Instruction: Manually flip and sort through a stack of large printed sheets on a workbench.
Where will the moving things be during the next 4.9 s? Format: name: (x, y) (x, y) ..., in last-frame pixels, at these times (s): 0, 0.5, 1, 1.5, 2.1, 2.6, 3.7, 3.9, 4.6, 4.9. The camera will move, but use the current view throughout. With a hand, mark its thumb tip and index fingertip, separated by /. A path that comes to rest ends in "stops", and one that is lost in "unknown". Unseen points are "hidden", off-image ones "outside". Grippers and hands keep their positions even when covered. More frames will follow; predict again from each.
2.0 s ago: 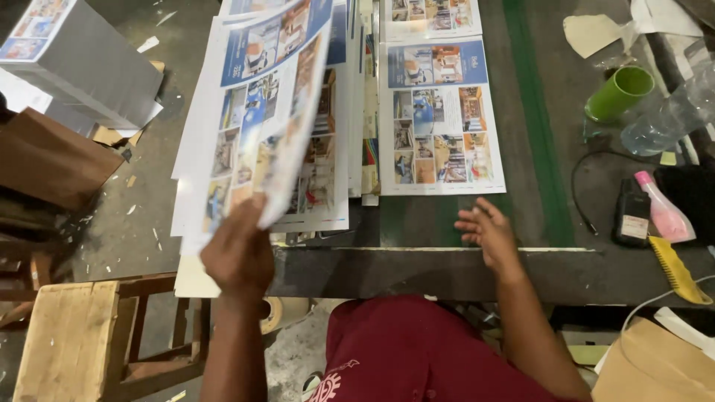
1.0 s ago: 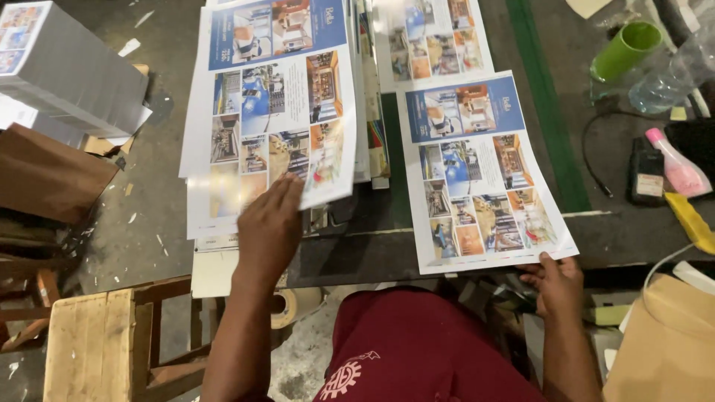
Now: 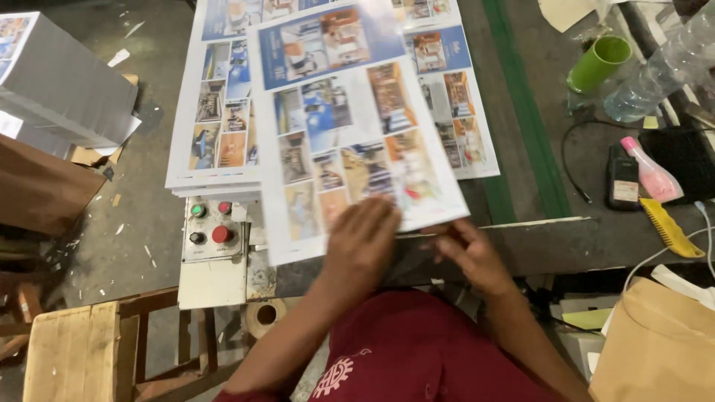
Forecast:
printed brochure sheet: (352, 128) (460, 159) (472, 182) (452, 159) (435, 31) (435, 31) (435, 31) (435, 31) hidden hidden
printed brochure sheet: (223, 100) (267, 96) (265, 106) (283, 123) (305, 116) (391, 125) (443, 142) (410, 4) stops
printed brochure sheet: hidden hidden hidden hidden (211, 120) (211, 120) (282, 107) (257, 107) (428, 150) (466, 186)
printed brochure sheet: hidden hidden hidden hidden hidden hidden hidden (318, 133) (276, 116) (294, 133)
left hand: (388, 232)/(393, 208) (335, 198)/(309, 166) (278, 178)/(277, 176) (301, 209)/(299, 205) (349, 217)/(345, 206) (385, 227)/(377, 205) (312, 206)/(307, 189) (279, 185)/(282, 180) (337, 204)/(319, 178) (335, 219)/(311, 183)
right hand: (445, 238)/(441, 216) (519, 248)/(520, 235) (525, 267)/(523, 257) (503, 242)/(502, 231) (467, 203)/(467, 192) (484, 217)/(477, 207) (494, 213)/(492, 206) (486, 230)/(491, 217) (518, 234)/(516, 220) (538, 266)/(539, 256)

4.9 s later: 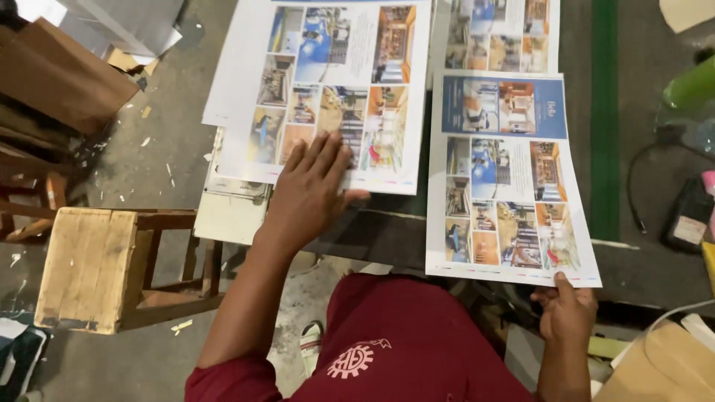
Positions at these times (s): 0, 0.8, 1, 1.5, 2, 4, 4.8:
printed brochure sheet: (508, 179) (498, 128) (556, 27) (556, 27) (556, 27) hidden hidden
printed brochure sheet: (330, 84) (315, 60) (367, 79) (471, 151) (543, 182) outside outside
printed brochure sheet: hidden (370, 132) (370, 132) (304, 82) (333, 33) (416, 129) (471, 164)
printed brochure sheet: hidden hidden hidden hidden hidden (46, 68) (291, 78)
left hand: (358, 190)/(339, 145) (313, 169)/(313, 168) (397, 220)/(394, 205) (369, 230)/(362, 200) (281, 139)/(277, 132) (279, 181)/(278, 162) (293, 162)/(299, 141)
right hand: (559, 275)/(563, 265) (543, 232)/(565, 222) (519, 221)/(536, 198) (543, 256)/(543, 238) (569, 282)/(570, 270) (562, 255)/(574, 231) (527, 233)/(530, 225)

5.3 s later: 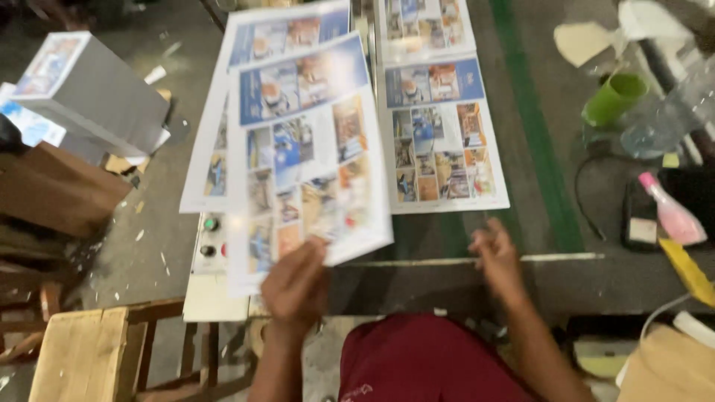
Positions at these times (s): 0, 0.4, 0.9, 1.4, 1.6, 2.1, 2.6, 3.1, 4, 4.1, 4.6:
printed brochure sheet: (307, 156) (436, 173) (468, 229) (432, 193) (441, 166) (380, 30) stops
printed brochure sheet: (279, 39) (279, 39) (271, 128) (259, 126) (272, 128) (273, 117) (396, 177) (461, 234) (400, 59) stops
printed brochure sheet: hidden hidden hidden hidden hidden (331, 150) (331, 150) (274, 136) (285, 175) (327, 180) (455, 183)
printed brochure sheet: hidden hidden hidden hidden hidden hidden hidden hidden (177, 156) (177, 156) (159, 139)
left hand: (317, 261)/(321, 247) (442, 280)/(440, 251) (318, 230)/(299, 194) (290, 213)/(290, 205) (303, 212)/(295, 212) (265, 195)/(267, 190) (399, 291)/(402, 267) (277, 213)/(292, 197) (324, 261)/(324, 242) (377, 280)/(377, 253) (293, 224)/(268, 190)
right hand: (479, 236)/(490, 220) (472, 257)/(468, 239) (514, 318)/(512, 309) (482, 281)/(482, 268) (476, 240)/(477, 227) (457, 260)/(454, 246) (469, 260)/(468, 245) (520, 314)/(516, 307) (448, 257)/(447, 239) (419, 274)/(413, 260) (523, 274)/(532, 252)

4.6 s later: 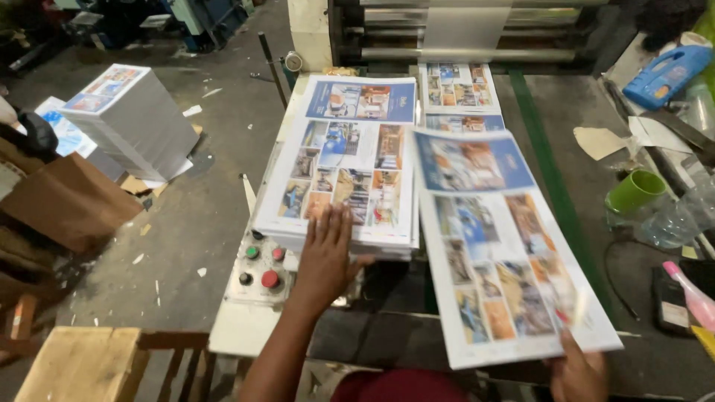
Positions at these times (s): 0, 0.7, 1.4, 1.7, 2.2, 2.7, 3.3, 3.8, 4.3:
printed brochure sheet: (503, 240) (485, 267) (585, 89) stops
printed brochure sheet: (341, 156) (357, 146) (576, 184) (638, 208) (542, 286) (570, 245) (623, 195) stops
printed brochure sheet: hidden hidden (461, 164) (461, 164) (385, 149) (430, 157) (432, 144) (532, 230) (547, 292)
printed brochure sheet: hidden hidden hidden hidden hidden hidden (434, 185) (434, 185) (395, 173)
left hand: (366, 254)/(350, 219) (346, 226)/(348, 217) (447, 291)/(455, 274) (475, 303)/(481, 288) (356, 238)/(355, 217) (379, 242)/(378, 240) (359, 237)/(363, 222) (477, 339)/(483, 315) (368, 267)/(373, 241)
right hand: (565, 337)/(572, 316) (541, 371)/(544, 359) (492, 322)/(481, 312) (522, 298)/(517, 282) (558, 384)/(560, 369) (525, 370)/(522, 363) (510, 329)/(512, 316) (511, 314)/(504, 301) (565, 392)/(563, 383)

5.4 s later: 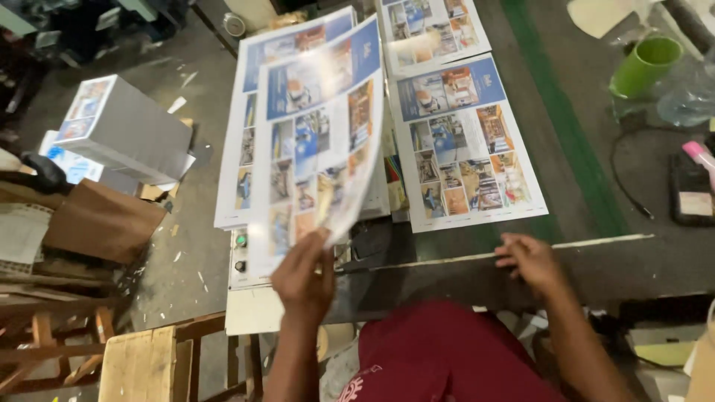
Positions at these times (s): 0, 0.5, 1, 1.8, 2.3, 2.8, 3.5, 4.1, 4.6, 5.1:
printed brochure sheet: (318, 145) (375, 190) (398, 185) (430, 178) (430, 178) (430, 178) (430, 178) hidden hidden hidden
printed brochure sheet: (240, 145) (240, 145) (310, 162) (291, 176) hidden hidden (469, 189) (427, 180) stops
printed brochure sheet: hidden hidden hidden hidden hidden (290, 189) (302, 153) (298, 159) (330, 197) (452, 159)
left hand: (328, 243)/(326, 233) (411, 250)/(401, 228) (321, 237)/(316, 218) (329, 246)/(325, 240) unknown
right hand: (507, 238)/(501, 238) (492, 241)/(481, 202) unknown

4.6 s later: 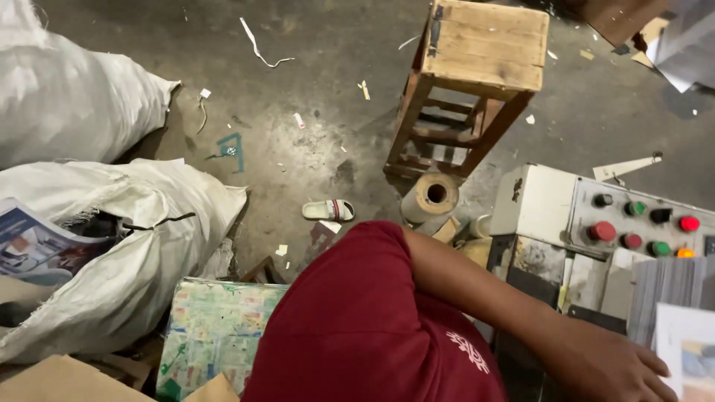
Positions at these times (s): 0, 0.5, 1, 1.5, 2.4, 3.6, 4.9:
printed brochure sheet: (687, 355) outside outside outside outside hidden hidden
left hand: outside (677, 380)/outside outside outside (676, 397)/outside outside (636, 360)/(698, 380)

